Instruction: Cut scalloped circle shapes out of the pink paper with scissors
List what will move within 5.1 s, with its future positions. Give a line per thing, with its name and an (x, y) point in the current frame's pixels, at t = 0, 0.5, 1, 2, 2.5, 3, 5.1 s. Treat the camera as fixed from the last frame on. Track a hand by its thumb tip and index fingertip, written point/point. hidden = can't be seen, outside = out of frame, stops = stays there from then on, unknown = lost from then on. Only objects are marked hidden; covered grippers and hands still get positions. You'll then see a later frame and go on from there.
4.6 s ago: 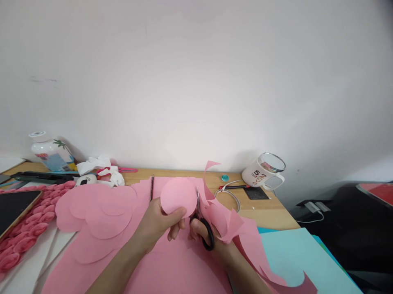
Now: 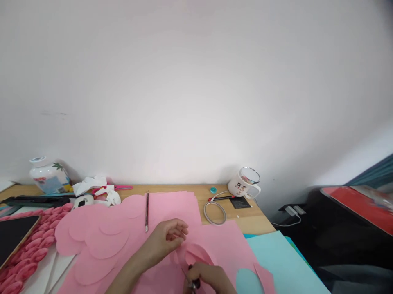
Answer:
black-handled scissors: (192, 283) outside outside (215, 175) hidden hidden (171, 233)
pink paper sheet with cutouts: (220, 250) (220, 250) (205, 264) (193, 208) (174, 205) (148, 200) (150, 192)
left hand: (180, 243)/(188, 233) (181, 244)/(187, 233) (181, 252)/(187, 238) (171, 249)/(180, 213) (168, 223)/(172, 203) (147, 201)/(147, 192) (156, 204)/(152, 214)
right hand: outside outside outside/(230, 292) (199, 181)/(211, 177) unknown

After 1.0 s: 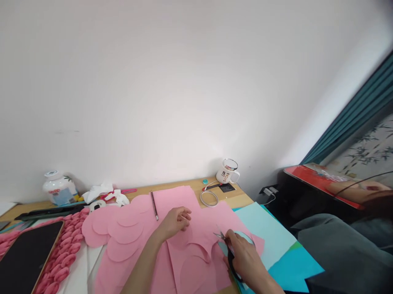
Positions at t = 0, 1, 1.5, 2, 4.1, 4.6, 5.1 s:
black-handled scissors: (228, 247) (206, 160) hidden hidden (180, 209) (183, 207) (182, 206)
pink paper sheet with cutouts: (208, 231) (194, 186) (180, 190) (158, 191) (159, 184) (163, 185) (161, 189)
left hand: (190, 224)/(192, 215) (183, 215)/(185, 195) (178, 201)/(178, 190) (159, 190)/(155, 187) (165, 193)/(164, 201) (175, 193)/(170, 195) (174, 197)/(171, 201)
right hand: (236, 254)/(228, 244) (196, 166)/(203, 162) unknown

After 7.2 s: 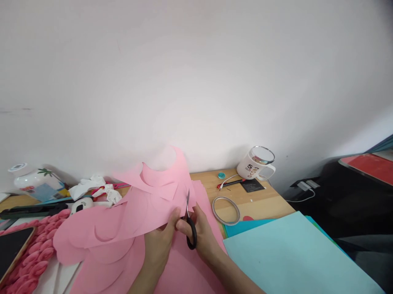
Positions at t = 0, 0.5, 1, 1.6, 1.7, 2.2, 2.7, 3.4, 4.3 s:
left hand: (178, 210)/(170, 204) (180, 211)/(177, 214) (179, 207)/(178, 226) (175, 207)/(174, 215) (175, 207)/(174, 216) (177, 209)/(172, 206) (178, 209)/(177, 225) (174, 206)/(169, 208) (177, 209)/(173, 208)
right hand: (173, 225)/(188, 216) (173, 224)/(189, 220) (174, 222)/(189, 218) (171, 224)/(184, 221) (171, 224)/(183, 220) (173, 223)/(184, 217) (172, 222)/(179, 213) (171, 223)/(179, 216) (172, 226)/(184, 216)

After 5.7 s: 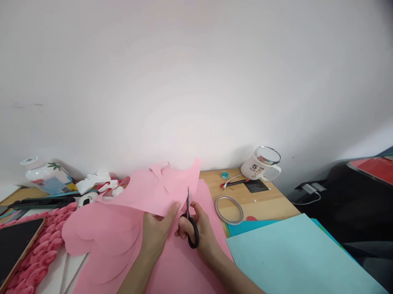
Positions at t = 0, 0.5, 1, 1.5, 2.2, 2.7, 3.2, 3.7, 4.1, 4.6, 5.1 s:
pink paper sheet with cutouts: (158, 190) (164, 193) (163, 193) (164, 193) (166, 190) (167, 192) (167, 191) (169, 190) stops
left hand: (180, 203)/(175, 207) (183, 206)/(179, 208) (183, 206)/(179, 210) (183, 205)/(181, 211) (180, 204)/(176, 209) (184, 206)/(181, 209) (183, 205)/(182, 209) (181, 205)/(177, 208) (177, 203)/(173, 199) (183, 205)/(180, 209) (184, 206)/(181, 210)
right hand: (175, 220)/(182, 208) (178, 218)/(186, 204) (178, 218)/(186, 205) (178, 217)/(188, 204) (180, 216)/(185, 205) (177, 217)/(188, 204) (178, 216)/(190, 205) (178, 214)/(190, 208) (181, 216)/(189, 210) (177, 218)/(185, 210) (180, 215)/(189, 210)

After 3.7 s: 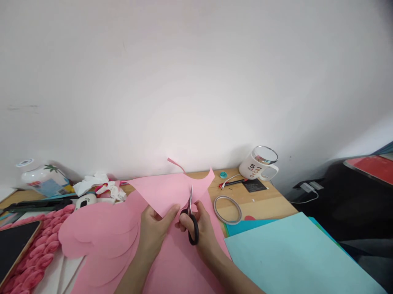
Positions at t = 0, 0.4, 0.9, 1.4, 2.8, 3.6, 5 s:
left hand: (179, 205)/(175, 208) (175, 203)/(171, 199) (181, 205)/(178, 209) (182, 207)/(179, 211) (181, 203)/(177, 208) (181, 207)/(177, 215) (179, 204)/(178, 205)
right hand: (176, 215)/(188, 208) (179, 216)/(187, 211) (175, 219)/(184, 210) (178, 216)/(187, 211) (174, 220)/(183, 216) (175, 220)/(183, 226) (176, 223)/(179, 226)

